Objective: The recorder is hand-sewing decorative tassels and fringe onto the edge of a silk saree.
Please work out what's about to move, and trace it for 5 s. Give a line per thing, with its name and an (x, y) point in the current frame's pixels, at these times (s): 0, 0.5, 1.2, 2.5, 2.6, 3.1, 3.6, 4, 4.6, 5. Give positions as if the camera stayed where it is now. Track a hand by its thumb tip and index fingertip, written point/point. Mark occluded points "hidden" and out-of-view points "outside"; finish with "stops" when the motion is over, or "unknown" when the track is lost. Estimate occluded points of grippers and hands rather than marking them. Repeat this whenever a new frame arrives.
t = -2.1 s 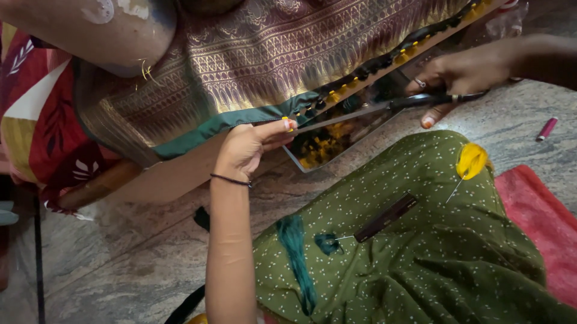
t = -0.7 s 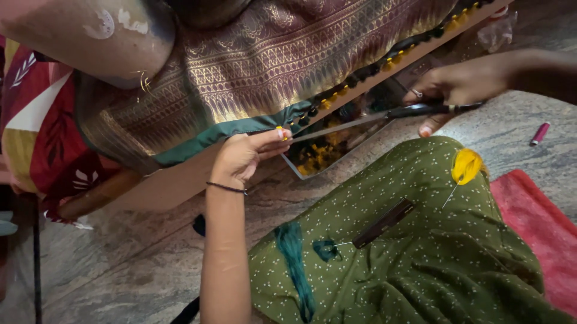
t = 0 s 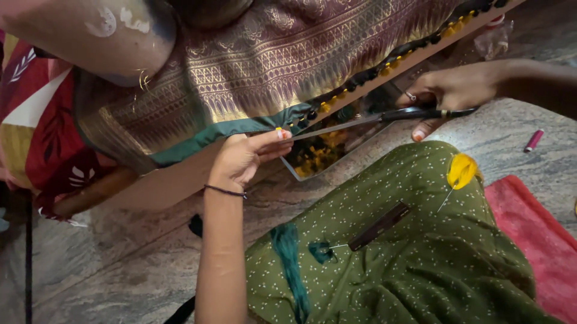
large black-handled scissors: (381, 117) (389, 124) (382, 136) (364, 131) (351, 133) (367, 132) (336, 133) (347, 137) (359, 135) (346, 130)
right hand: (422, 134)/(408, 109) (427, 148)/(408, 119) (420, 147)/(429, 135) (418, 140)/(404, 105) (407, 143)/(397, 109) (452, 130)/(416, 108) (405, 146)/(411, 133) (419, 152)/(413, 132) (424, 143)/(411, 115) (412, 134)/(402, 109)

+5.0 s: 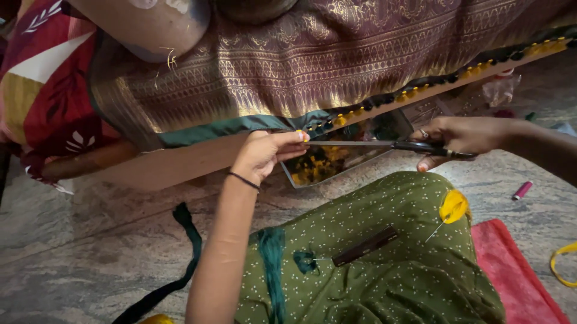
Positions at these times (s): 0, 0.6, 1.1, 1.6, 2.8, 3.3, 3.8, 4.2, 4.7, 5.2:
large black-handled scissors: (392, 144) (398, 271) (385, 283) (385, 283) (385, 283) (385, 283) (385, 283) (385, 283) (382, 215) (380, 156)
yellow saree tassel: (303, 136) (295, 115) (297, 134) (303, 135) hidden hidden hidden (314, 125) (300, 110) (295, 96)
left hand: (299, 135)/(303, 137) (295, 134)/(286, 122) (294, 135)/(295, 133) (303, 144)/(302, 136) (300, 140)/(292, 137) (301, 138)/(294, 132) (309, 134)/(299, 135) (308, 126)/(314, 123) (296, 107)/(306, 106) (291, 100)/(296, 100)
right hand: (426, 163)/(420, 138) (421, 297)/(424, 277) (400, 243)/(399, 234) (306, 134)/(299, 140) (307, 142)/(300, 145) (313, 144)/(311, 145) (317, 146)/(322, 145) (410, 292)/(416, 289) (439, 307)/(445, 307) (379, 222)/(392, 201)

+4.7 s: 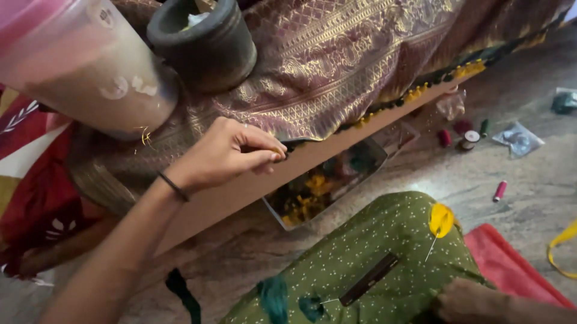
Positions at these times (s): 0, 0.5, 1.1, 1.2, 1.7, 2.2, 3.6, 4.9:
large black-handled scissors: (375, 240) (358, 185) (345, 177) (345, 177) stops
yellow saree tassel: (278, 157) (270, 144) (266, 141) (265, 139) (261, 146) (256, 139) (254, 141) (255, 144)
left hand: (273, 155)/(282, 152) (268, 148)/(272, 147) (264, 150)/(277, 147) (266, 150)/(277, 148) (259, 151)/(267, 151) (252, 146)/(262, 144) (250, 149)/(258, 146) (253, 153)/(260, 152)
right hand: (455, 314)/(460, 312) (375, 243)/(381, 219) (361, 233)/(369, 211) (361, 232)/(373, 215) (364, 225)/(369, 213) (362, 234)/(377, 211) (358, 232)/(369, 205) (365, 226)/(369, 206)

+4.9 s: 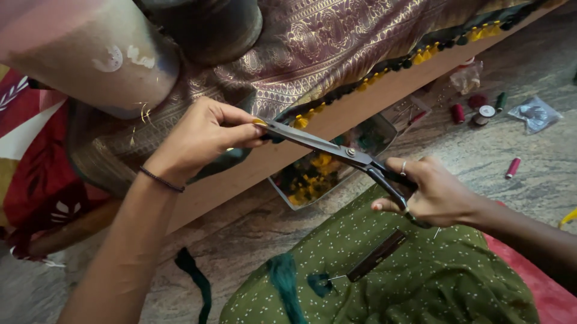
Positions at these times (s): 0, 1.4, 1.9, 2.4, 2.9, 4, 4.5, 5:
large black-handled scissors: (354, 157) (355, 155) (361, 153) (392, 178) (404, 179) (397, 145) stops
yellow saree tassel: (259, 121) (260, 122) (273, 136) (276, 134) (298, 153) (297, 155) stops
left hand: (257, 131)/(264, 130) (260, 131)/(267, 130) (266, 143)/(272, 139) (263, 145)/(265, 140) (294, 142)/(295, 141) (295, 158)/(296, 155) stops
right hand: (376, 207)/(380, 186) (374, 200)/(383, 184) (382, 200)/(384, 183) (425, 214)/(436, 191) (437, 211)/(443, 193) (439, 167)/(425, 146) (432, 163)/(427, 149) (437, 169)/(429, 150)

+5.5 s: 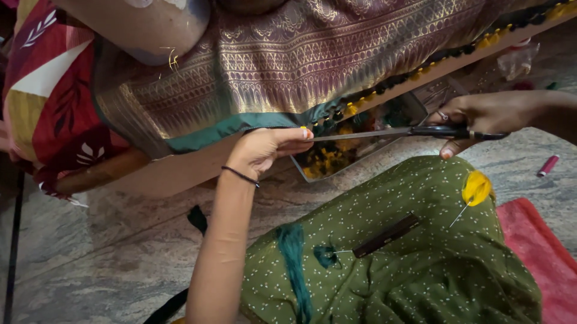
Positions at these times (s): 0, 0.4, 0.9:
right hand: (452, 152)/(436, 127) (452, 161)/(438, 130) (434, 162)/(446, 149)

